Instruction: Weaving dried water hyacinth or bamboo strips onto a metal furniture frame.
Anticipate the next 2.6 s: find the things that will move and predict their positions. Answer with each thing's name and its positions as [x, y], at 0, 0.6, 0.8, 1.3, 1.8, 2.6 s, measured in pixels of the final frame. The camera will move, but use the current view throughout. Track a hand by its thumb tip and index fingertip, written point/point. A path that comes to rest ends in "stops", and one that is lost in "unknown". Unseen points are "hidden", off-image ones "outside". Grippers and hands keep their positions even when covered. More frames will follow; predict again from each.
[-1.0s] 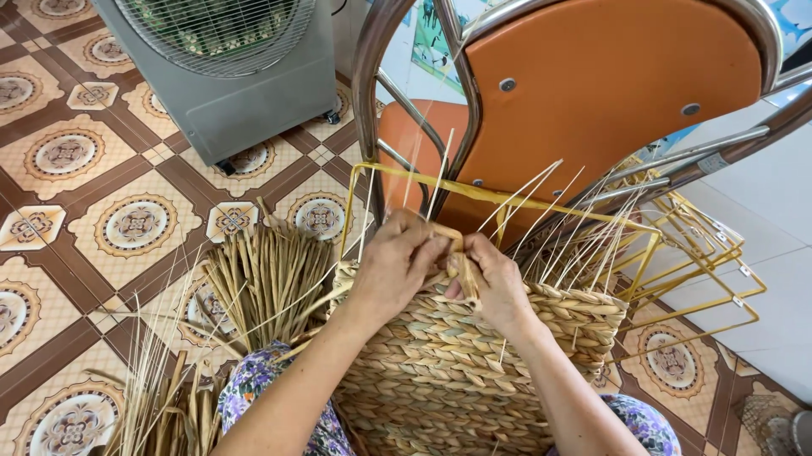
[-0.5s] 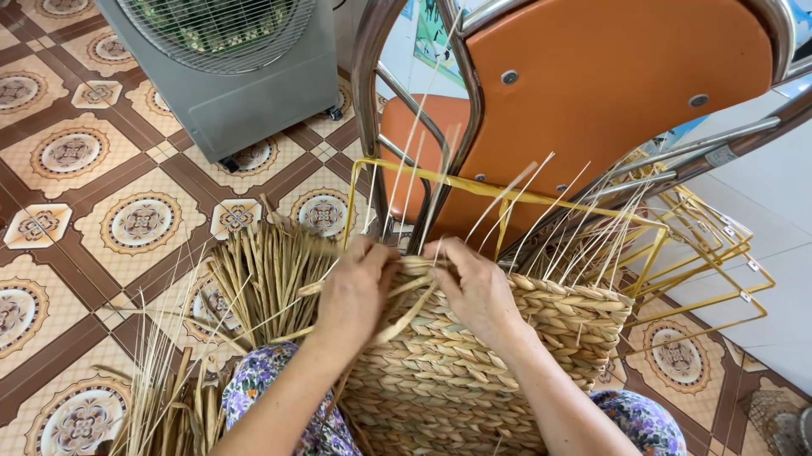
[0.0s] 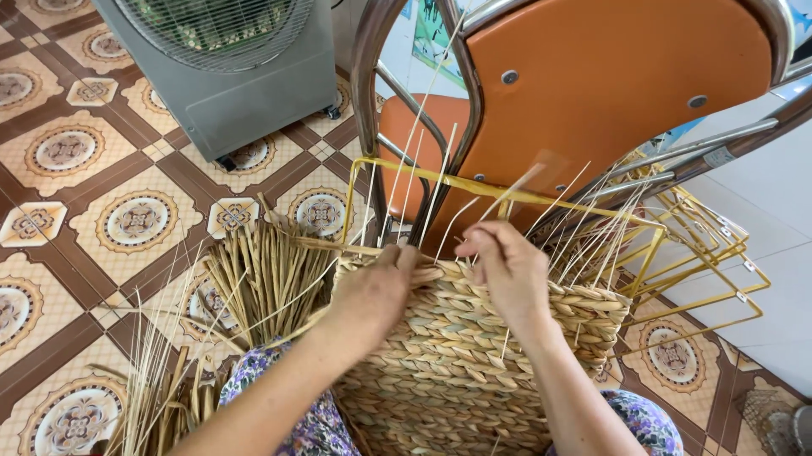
dried water hyacinth strand: [429, 271] [418, 231] [373, 329] [381, 322] [399, 337] [388, 261]
dried water hyacinth strand: [311, 324] [322, 291] [426, 230] [389, 231] [301, 270] [285, 226]
left hand: [380, 287]/[407, 258] [416, 276]/[411, 271] [420, 246]/[422, 249] [417, 237]/[419, 236] [405, 264]/[397, 236] [371, 262]/[366, 256]
right hand: [464, 249]/[456, 241] [428, 253]/[431, 251] [436, 252]/[438, 249] [438, 254]/[436, 248] [427, 264]/[413, 248] [403, 268]/[405, 247]

